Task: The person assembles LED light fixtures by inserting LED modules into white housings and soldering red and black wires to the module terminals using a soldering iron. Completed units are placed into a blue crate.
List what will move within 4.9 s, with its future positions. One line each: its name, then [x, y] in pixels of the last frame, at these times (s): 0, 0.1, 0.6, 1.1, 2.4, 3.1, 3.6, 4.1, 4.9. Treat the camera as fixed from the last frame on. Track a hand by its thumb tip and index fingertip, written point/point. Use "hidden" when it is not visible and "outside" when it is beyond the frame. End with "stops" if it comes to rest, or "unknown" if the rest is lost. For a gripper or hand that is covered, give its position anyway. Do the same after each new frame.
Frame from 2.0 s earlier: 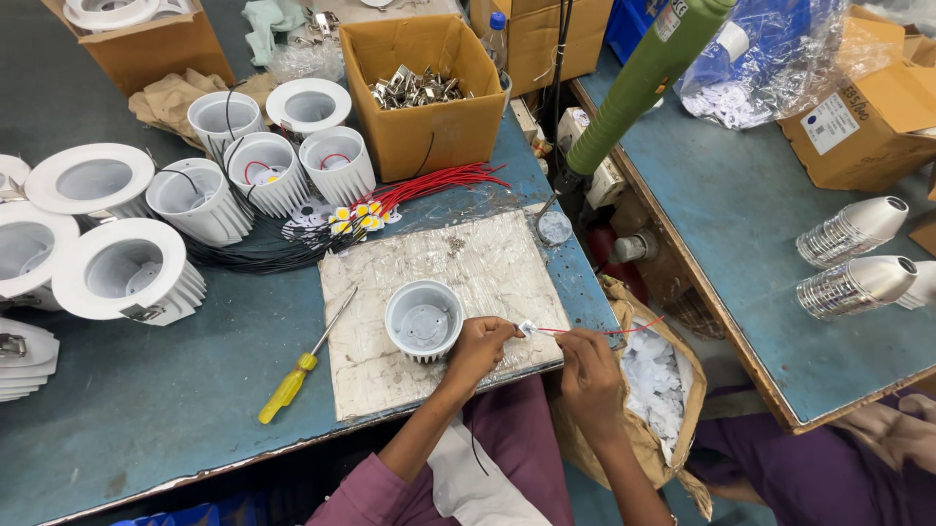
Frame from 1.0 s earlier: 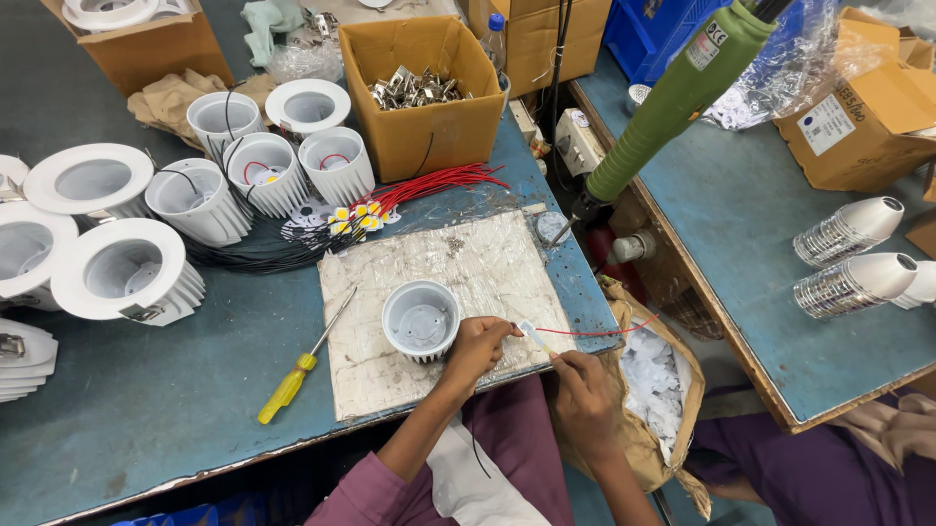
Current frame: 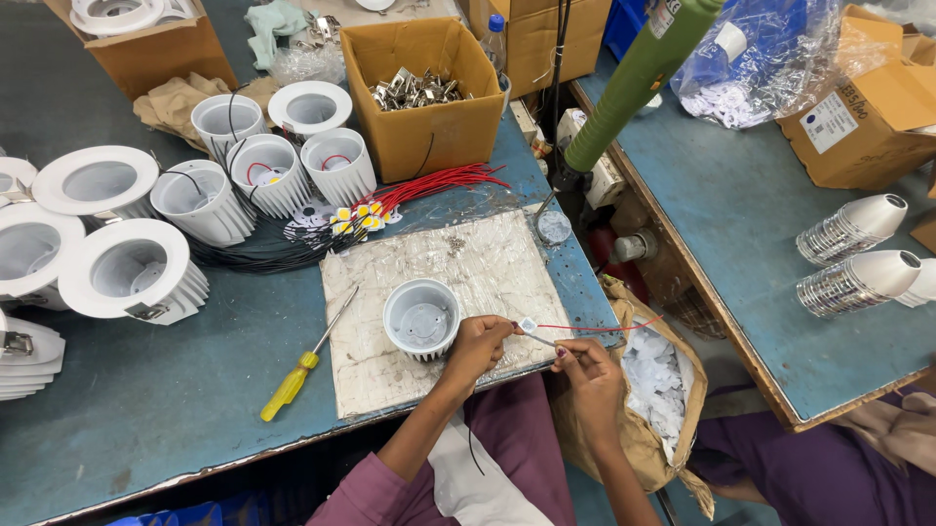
LED module with red and black wires: [526, 324] [526, 326] [528, 328] [530, 331] [422, 322] stops
white round LED holder: hidden hidden hidden hidden hidden hidden hidden [405, 208] [427, 258]
left hand: [510, 325]/[521, 337] [511, 325]/[521, 336] [513, 331]/[521, 340] [515, 333]/[523, 339] [407, 318]/[403, 313] [457, 364]/[403, 286] stops
right hand: [562, 352]/[558, 344] [565, 350]/[562, 343] [598, 280]/[595, 275] [583, 268]/[583, 253] [456, 335]/[427, 319] [458, 319]/[431, 315] [407, 234]/[403, 208] [396, 223]/[403, 200] [442, 282]/[421, 242]

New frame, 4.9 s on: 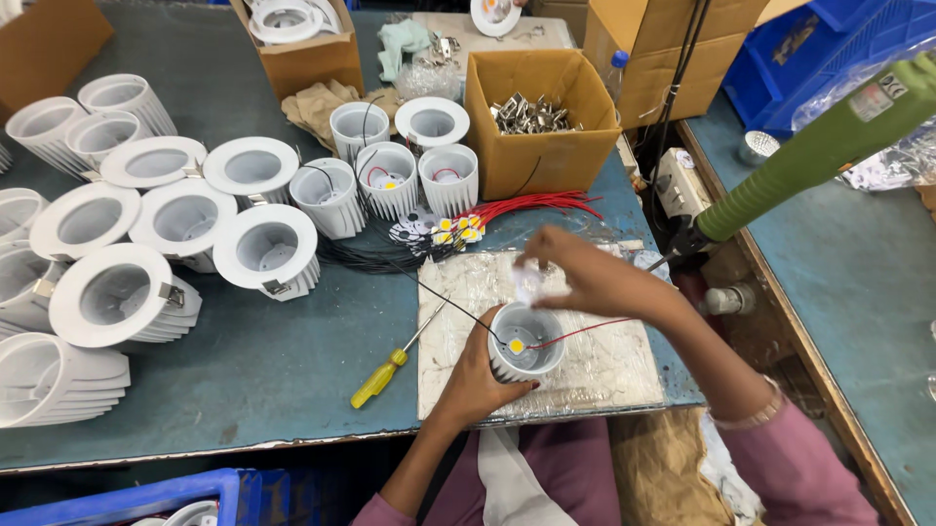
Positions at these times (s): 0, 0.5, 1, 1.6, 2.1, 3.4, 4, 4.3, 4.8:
white ribbed lamp housing: [525, 342] [515, 342] [525, 343] [539, 408] [542, 411] [543, 406] [541, 401] [539, 402] [533, 388]
LED module with red and black wires: [516, 346] [516, 346] [516, 346] [529, 400] [535, 410] [536, 405] [533, 404] [528, 402] [526, 395]
white round LED holder: [526, 281] [515, 348] [517, 344] [530, 397] [538, 410] [541, 407] [538, 404] [537, 404] [531, 393]
left hand: [536, 386]/[501, 306] [536, 387]/[502, 305] [536, 390]/[502, 308] [498, 418]/[517, 360] [525, 416]/[532, 385] [524, 406]/[533, 382] [520, 412]/[529, 384] [517, 416]/[522, 387] [511, 401]/[514, 377]
right hand: [538, 306]/[522, 265] [529, 366]/[509, 334] [563, 372]/[570, 358] [531, 439]/[540, 373] [528, 445]/[543, 368] [527, 441]/[544, 363] [519, 438]/[547, 373] [504, 435]/[546, 381] [510, 426]/[539, 371]

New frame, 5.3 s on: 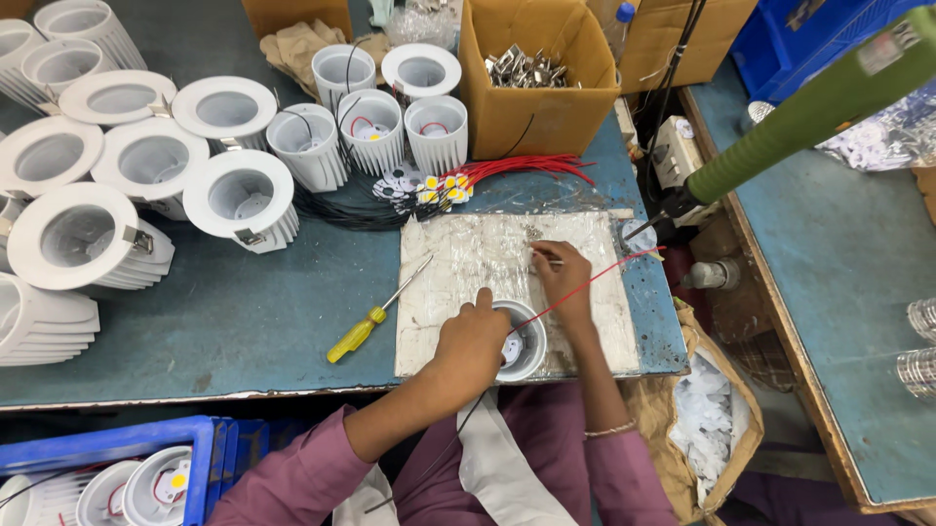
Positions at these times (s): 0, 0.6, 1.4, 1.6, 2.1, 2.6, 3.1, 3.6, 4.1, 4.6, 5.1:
green electric screwdriver: [801, 114] [801, 114] [801, 114] [801, 114] [801, 114] [801, 114] [843, 110] [805, 160] [929, 210] [839, 309] [713, 270]
right hand: [538, 257]/[537, 245] [527, 246]/[533, 244] [541, 260]/[542, 256] [557, 271]/[556, 264] [619, 261]/[614, 256] [616, 248]/[614, 245] [627, 264]/[629, 256] [723, 235]/[723, 166] [835, 261]/[815, 224] outside/[763, 312] [770, 325]/[644, 265]

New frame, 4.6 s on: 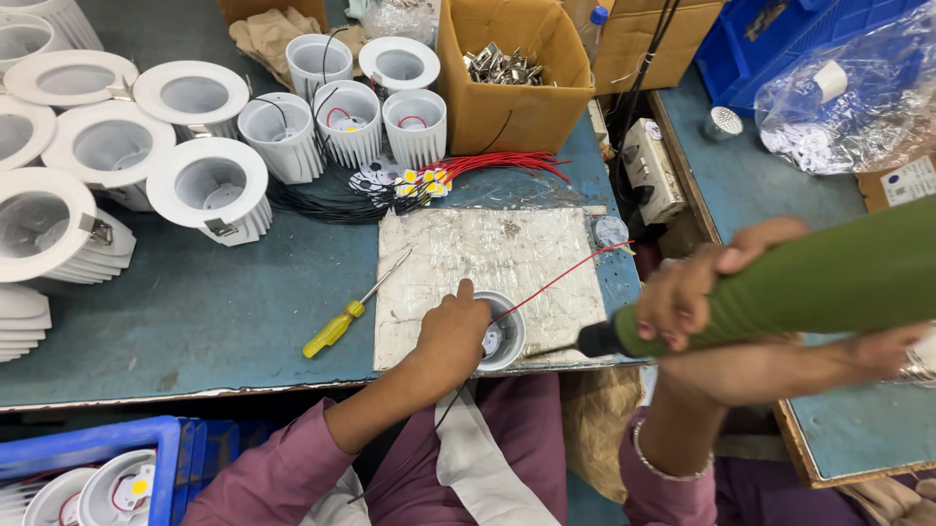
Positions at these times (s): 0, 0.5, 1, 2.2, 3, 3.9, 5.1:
green electric screwdriver: [797, 285] [692, 249] [663, 246] [617, 241] [827, 288] [793, 332] [787, 332]
left hand: [469, 344]/[473, 326] [468, 338]/[475, 323] [470, 340]/[476, 324] [472, 340]/[477, 322] [492, 278]/[481, 270] [497, 207]/[496, 205] [502, 217]/[496, 213]
right hand: [922, 346]/[729, 291] [738, 301]/[621, 250] [709, 291]/[600, 245] [647, 288]/[557, 248] [932, 335]/[749, 303] [846, 368]/[692, 323] [818, 353]/[677, 318]

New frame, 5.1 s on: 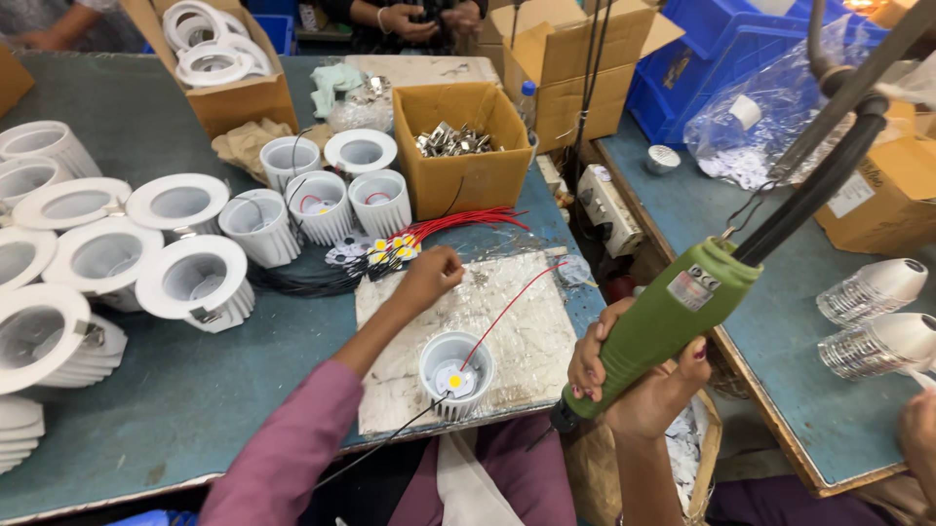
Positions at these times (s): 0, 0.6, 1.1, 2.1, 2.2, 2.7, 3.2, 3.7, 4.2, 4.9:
green electric screwdriver: [655, 327] [646, 323] [684, 293] [658, 253] [658, 253] [656, 242] [660, 242] [665, 240] [683, 236] [720, 273]
left hand: [464, 270]/[459, 267] [450, 499]/[458, 494] [549, 436]/[542, 429] [545, 373]/[531, 355] [545, 371]/[530, 355] [547, 372]/[528, 355] [547, 365]/[528, 351] [554, 378]/[522, 343] [492, 433]/[424, 401] [474, 408]/[403, 332]
right hand: [714, 346]/[606, 336] [701, 342]/[601, 333] [740, 314]/[633, 302] [695, 265]/[617, 259] [695, 265]/[617, 259] [698, 252]/[615, 253] [703, 259]/[619, 252] [703, 258]/[622, 244] [731, 267]/[632, 257] [819, 306]/[678, 268]

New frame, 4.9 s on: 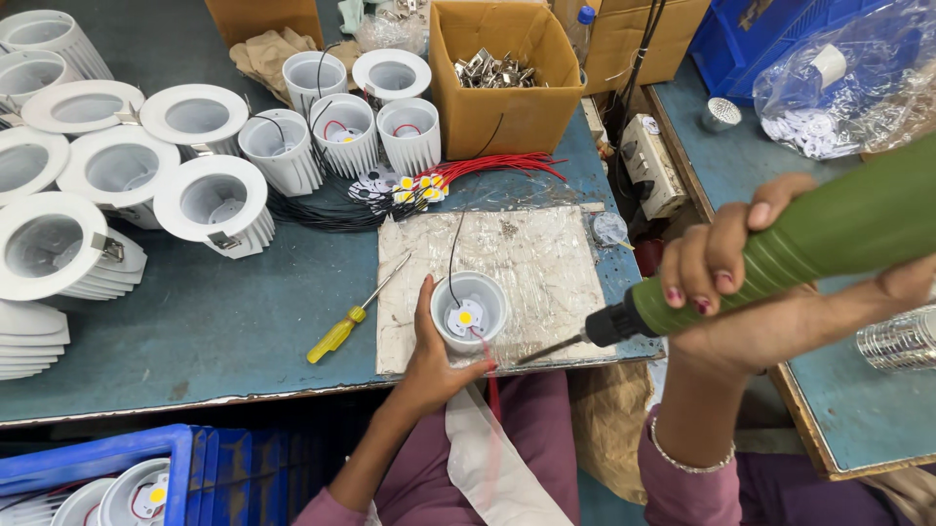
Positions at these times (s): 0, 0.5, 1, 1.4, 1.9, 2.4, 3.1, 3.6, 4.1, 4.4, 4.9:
white ribbed lamp housing: [468, 311] [476, 324] [478, 334] [481, 332] stops
LED module with red and black wires: [465, 319] [470, 330] [470, 339] stops
white round LED holder: [465, 317] [471, 328] [476, 339] [480, 338] [482, 340] [483, 342] [485, 342] [486, 341] [488, 345] [487, 343] [481, 342]
green electric screwdriver: [804, 245] [744, 214] [705, 215] [711, 211] [694, 211] [664, 210] [633, 210] [604, 210] [616, 223] [629, 209] [632, 212]
left hand: [490, 361]/[422, 278] [459, 366]/[461, 290] [463, 350]/[460, 322] [464, 352]/[466, 321] [465, 350]/[469, 319] [467, 349]/[472, 318] [469, 346]/[476, 317] [469, 341]/[475, 318] [466, 336]/[474, 320] [467, 338]/[476, 320] [466, 351]/[473, 322]
right hand: [917, 293]/[759, 235] [830, 257]/[663, 233] [768, 252]/[626, 228] [778, 250]/[636, 235] [754, 251]/[622, 236] [715, 246]/[598, 233] [667, 249]/[567, 229] [628, 269]/[545, 232] [518, 246]/[540, 237] [526, 243]/[545, 232] [647, 253]/[567, 221]

